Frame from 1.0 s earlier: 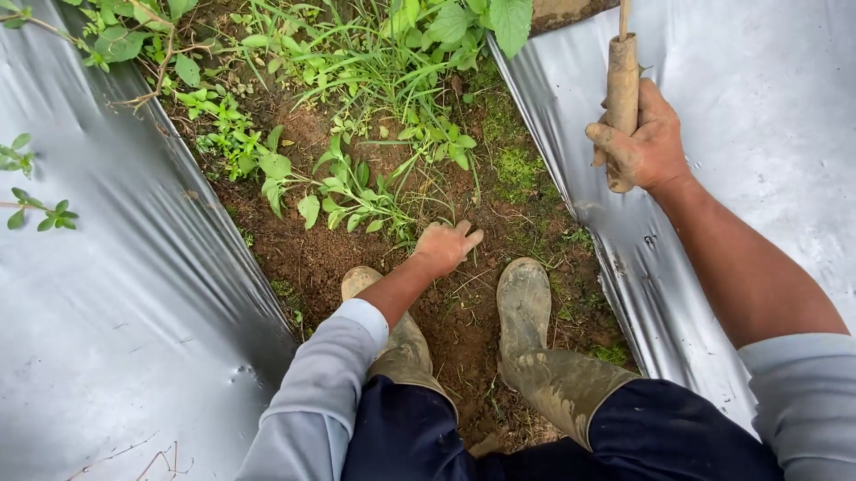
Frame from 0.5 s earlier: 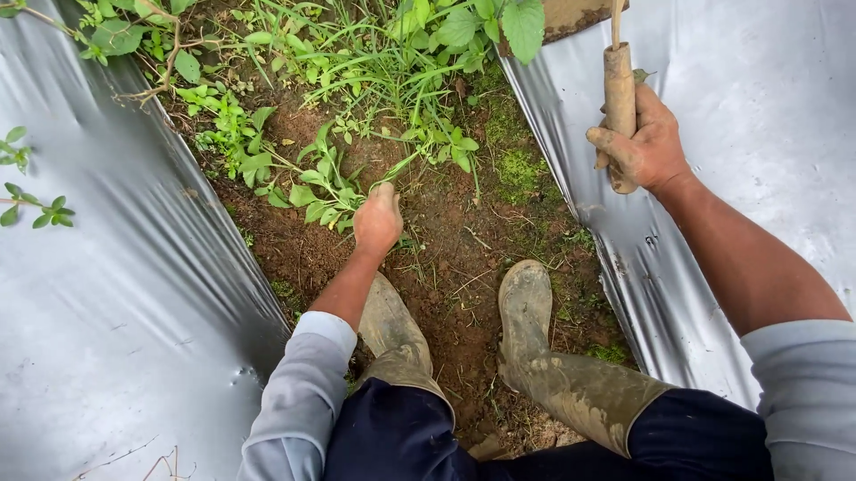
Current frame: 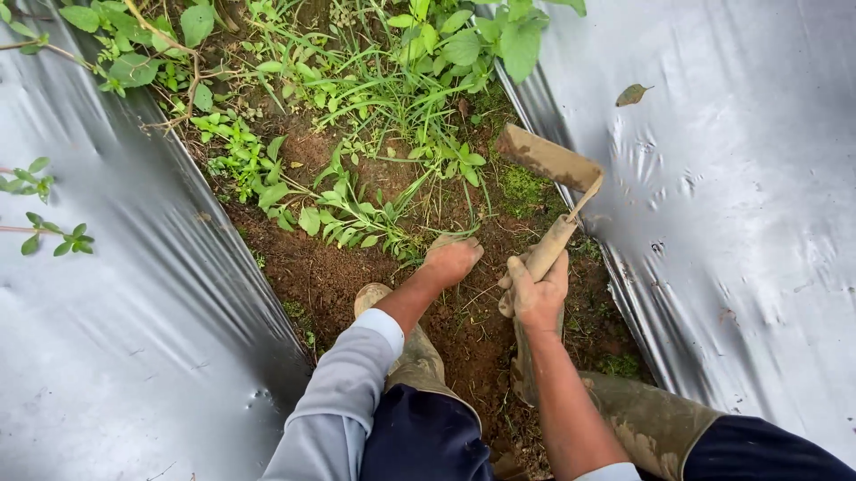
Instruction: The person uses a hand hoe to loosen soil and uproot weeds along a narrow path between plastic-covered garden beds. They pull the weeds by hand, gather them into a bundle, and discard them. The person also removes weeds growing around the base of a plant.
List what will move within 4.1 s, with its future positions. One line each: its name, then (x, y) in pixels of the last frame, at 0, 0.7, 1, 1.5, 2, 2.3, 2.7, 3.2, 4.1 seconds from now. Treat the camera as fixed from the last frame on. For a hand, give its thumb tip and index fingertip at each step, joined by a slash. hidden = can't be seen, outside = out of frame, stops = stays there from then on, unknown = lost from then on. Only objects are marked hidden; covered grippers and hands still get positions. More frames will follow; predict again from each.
hand hoe with wooden handle: (562, 227) (501, 165) (508, 198) (506, 187) (506, 195) (493, 234) (473, 251) (504, 266) (480, 254)
bundle of leafy weeds: (358, 219) (358, 219) (358, 219) (358, 219) (358, 219) (358, 219) (347, 203) (355, 216) (343, 234)
left hand: (471, 259)/(474, 258) (430, 171)/(433, 154) (432, 167)/(432, 164) (428, 174)/(426, 175) (412, 181)/(415, 179) (394, 204)/(400, 206) (388, 206)/(387, 208) (392, 233)/(387, 231) (403, 262)/(394, 242)
right hand: (513, 256)/(529, 253) (475, 197)/(492, 189) (478, 226)/(493, 225) (474, 215)/(491, 217) (466, 212)/(482, 209) (458, 252)/(471, 253) (450, 280)/(457, 279) (469, 283)/(480, 282) (444, 271)/(456, 276)

